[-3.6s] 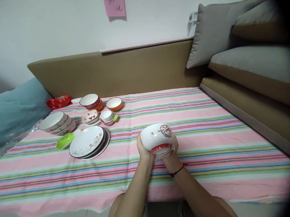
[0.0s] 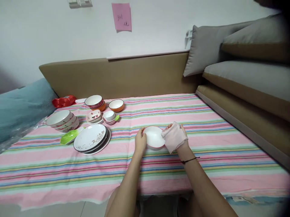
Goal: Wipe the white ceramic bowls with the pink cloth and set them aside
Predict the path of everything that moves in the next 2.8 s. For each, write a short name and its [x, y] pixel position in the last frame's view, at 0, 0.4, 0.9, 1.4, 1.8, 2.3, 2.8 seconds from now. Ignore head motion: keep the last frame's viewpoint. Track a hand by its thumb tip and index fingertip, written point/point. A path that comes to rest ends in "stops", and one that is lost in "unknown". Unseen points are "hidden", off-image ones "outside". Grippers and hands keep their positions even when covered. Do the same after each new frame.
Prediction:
pale pink cloth: [174, 137] [179, 144] [191, 199] outside outside outside outside
left hand: [144, 134]/[146, 128] [168, 137]/[162, 131] [170, 195]/[172, 187] outside outside outside outside
right hand: [182, 122]/[172, 127] [184, 128]/[170, 121] [201, 201]/[190, 181] outside outside outside outside

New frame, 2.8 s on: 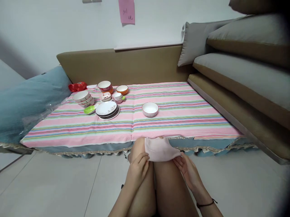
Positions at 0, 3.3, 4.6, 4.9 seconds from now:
pale pink cloth: [160, 149] [148, 154] [163, 161] [163, 157]
left hand: [148, 161]/[151, 158] [147, 158]/[151, 152] [151, 146]/[149, 144] [157, 148]/[155, 142]
right hand: [182, 151]/[178, 150] [151, 159]/[153, 144] [163, 154]/[160, 156] [165, 150]/[160, 147]

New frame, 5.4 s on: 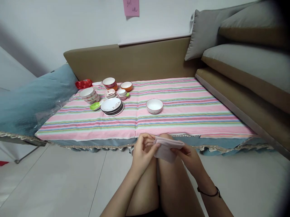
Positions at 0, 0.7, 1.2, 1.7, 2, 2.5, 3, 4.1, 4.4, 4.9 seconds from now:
pale pink cloth: [167, 148] [166, 146] [166, 150] [165, 154] [167, 156] [166, 153] [163, 149] [163, 143] [162, 139] [162, 125]
left hand: [159, 144]/[155, 140] [156, 143]/[157, 143] [156, 146]/[156, 146] [153, 140]/[146, 134] [148, 135]/[161, 140] [156, 141]/[153, 134] [161, 152]/[159, 136] unknown
right hand: [172, 148]/[169, 147] [175, 148]/[170, 148] [170, 149]/[166, 145] [168, 151]/[164, 147] [171, 148]/[166, 144] [173, 144]/[176, 133] [168, 153]/[168, 137] [168, 149]/[168, 131] [167, 143]/[166, 126] [164, 121]/[161, 120]

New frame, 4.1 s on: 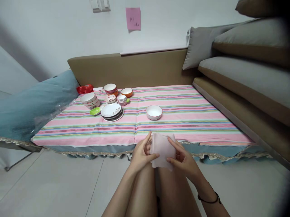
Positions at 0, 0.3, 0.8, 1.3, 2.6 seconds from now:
pale pink cloth: [163, 151] [162, 147] [162, 132] [162, 125] [157, 122]
right hand: [168, 157]/[168, 138] [167, 151]/[166, 133] [164, 128]/[161, 126] [164, 119]/[161, 119] [154, 124]/[150, 119]

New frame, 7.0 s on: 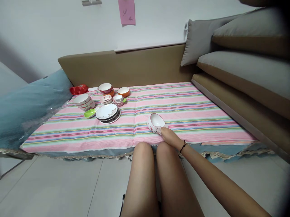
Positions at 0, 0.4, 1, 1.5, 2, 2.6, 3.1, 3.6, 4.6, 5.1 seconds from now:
pale pink cloth: [160, 130] [159, 130] [162, 130] [162, 130] [161, 129] [156, 130] [160, 131] [156, 132] [157, 133] [154, 133]
right hand: [158, 130]/[157, 133] [156, 133]/[154, 133] [161, 136]/[157, 133] [156, 137]/[155, 131] [158, 133]/[153, 132] [154, 132]/[153, 132] [150, 134]/[150, 132] [156, 135]/[150, 132] [157, 136]/[156, 134] [152, 136]/[150, 135]

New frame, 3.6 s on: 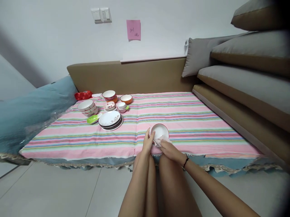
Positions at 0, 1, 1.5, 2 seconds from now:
right hand: [159, 144]/[153, 141] [161, 146]/[160, 144] [155, 145]/[153, 144] [156, 140]/[157, 142]

